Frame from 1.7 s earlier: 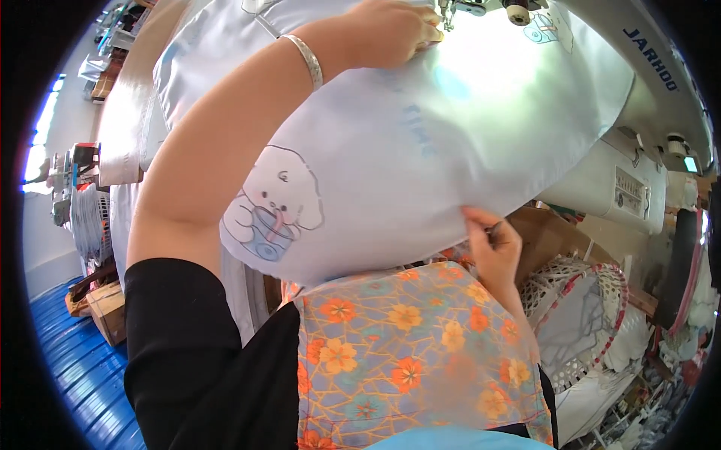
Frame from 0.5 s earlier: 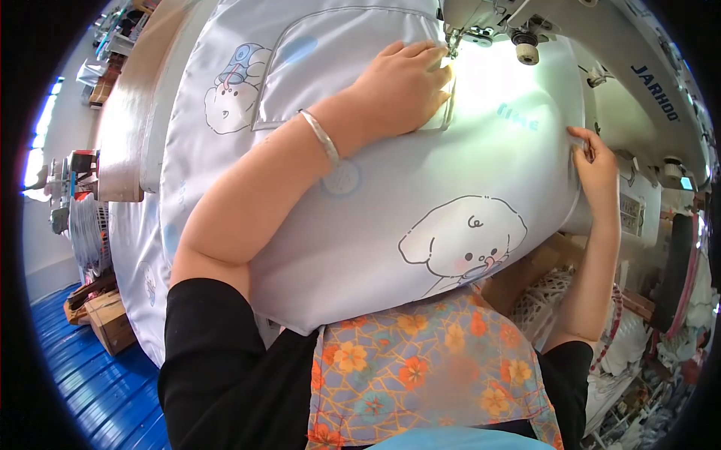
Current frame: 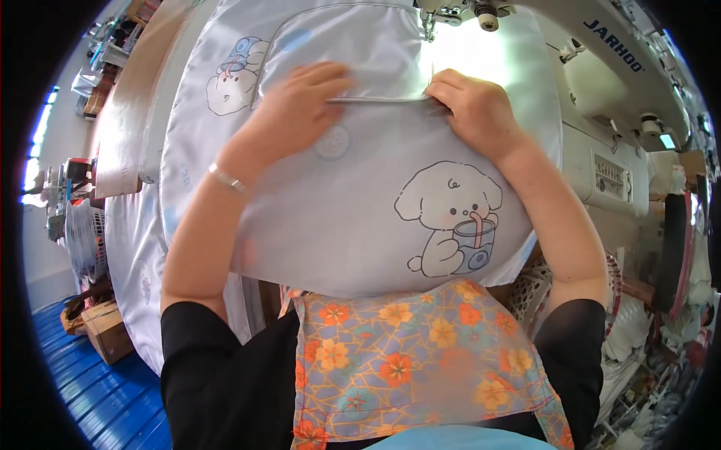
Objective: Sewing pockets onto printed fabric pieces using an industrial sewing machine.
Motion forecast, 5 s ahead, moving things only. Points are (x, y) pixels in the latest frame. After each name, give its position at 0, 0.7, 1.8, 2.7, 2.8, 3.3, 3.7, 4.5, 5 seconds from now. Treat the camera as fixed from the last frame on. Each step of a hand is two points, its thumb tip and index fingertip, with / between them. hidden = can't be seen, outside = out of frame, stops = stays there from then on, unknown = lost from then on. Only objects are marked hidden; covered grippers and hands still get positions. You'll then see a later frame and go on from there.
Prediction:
white puppy-print fabric with pocket: (360, 118) (346, 102) (349, 84) (349, 65) (345, 65) (308, 97) (318, 78) (281, 79) (277, 62)
small black thread snips: (442, 109) (442, 104) (442, 87) (485, 70) (461, 72) (300, 43) (303, 43) (534, 120) (510, 78)
left hand: (331, 102)/(347, 84) (248, 98)/(265, 79) (253, 77)/(268, 62) (258, 59)/(271, 43) (247, 63)/(257, 41) (270, 49)/(267, 50) (254, 48)/(255, 48) (233, 185)/(239, 164) (277, 160)/(288, 122)
right hand: (450, 106)/(434, 92) (447, 96)/(430, 82) (447, 83)/(431, 67) (474, 68)/(468, 46) (454, 78)/(449, 51) (290, 53)/(300, 40) (300, 54)/(309, 45) (511, 120)/(521, 93) (490, 78)/(493, 64)

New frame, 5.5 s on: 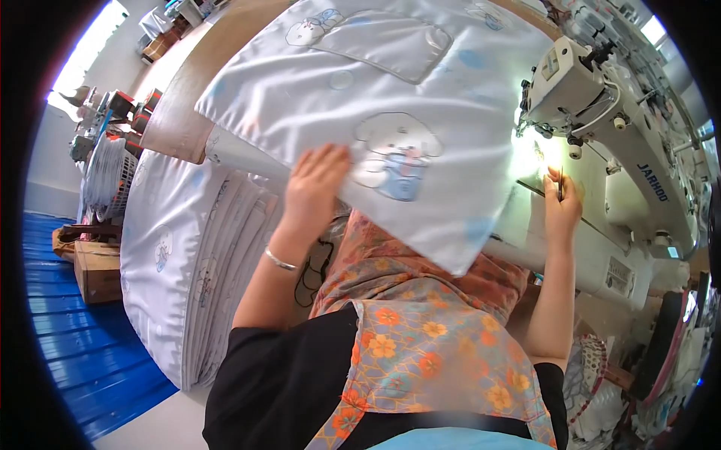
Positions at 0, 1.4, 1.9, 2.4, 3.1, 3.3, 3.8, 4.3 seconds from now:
white puppy-print fabric with pocket: (383, 96) (349, 107) (297, 72) (353, 34) (298, 5) (275, 10) outside (277, 7)
small black thread snips: (560, 186) (437, 159) (416, 191) (485, 170) (479, 8) (542, 42) outside (477, 52)
left hand: (332, 184)/(349, 158) (219, 175)/(226, 161) (134, 59)/(127, 60) unknown
right hand: (549, 180)/(550, 170) (450, 155)/(419, 135) (427, 184)/(395, 165) (471, 91)/(463, 69) outside (503, 8)/outside outside (469, 15)/(470, 27)

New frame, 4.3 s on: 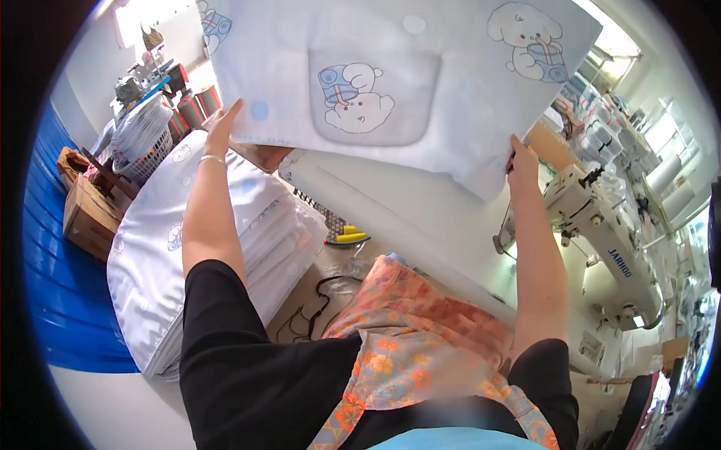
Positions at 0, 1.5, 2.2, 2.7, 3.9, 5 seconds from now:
white puppy-print fabric with pocket: (389, 79) (376, 175) (396, 144) (398, 179) (440, 113) hidden
small black thread snips: (510, 164) (526, 234) (559, 231) (525, 269) (526, 310) (535, 306)
white puppy-print fabric panel: (160, 236) (160, 236) (160, 236) (160, 236) (160, 236) (186, 237)
left hand: (236, 101)/(235, 100) (224, 119)/(222, 129) (245, 55)/(239, 46) (396, 241)/(397, 208) (418, 140)/(430, 128) (221, 207)/(216, 208)
right hand: (512, 135)/(511, 144) (512, 225)/(517, 230) (543, 218)/(549, 222) (514, 263)/(517, 273) (524, 297)/(523, 297) (530, 295)/(531, 291)

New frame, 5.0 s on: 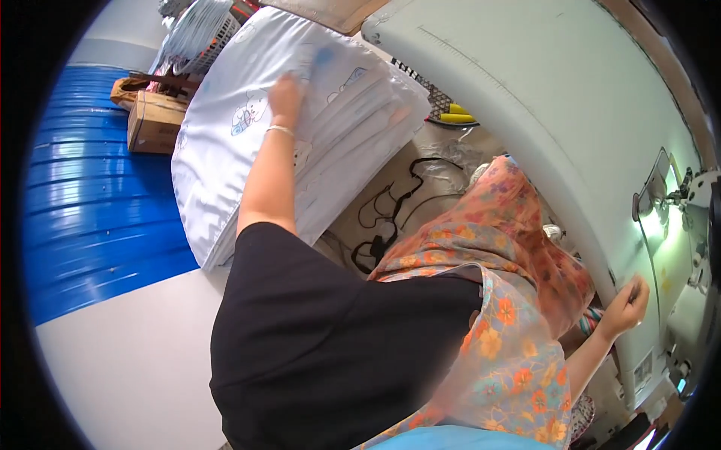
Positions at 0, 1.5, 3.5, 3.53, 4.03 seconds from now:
small black thread snips: (633, 295) (632, 278) (615, 364) (615, 363) (610, 365)
white puppy-print fabric panel: (254, 118) (628, 243) (637, 239) (637, 240) (646, 283)
left hand: (295, 79)/(289, 81) (643, 196)/(657, 184) outside outside (525, 45)/(531, 22)
right hand: (635, 279)/(638, 275) (632, 282)/(637, 258) (616, 349)/(624, 345) (616, 349)/(625, 345) (610, 356)/(623, 348)

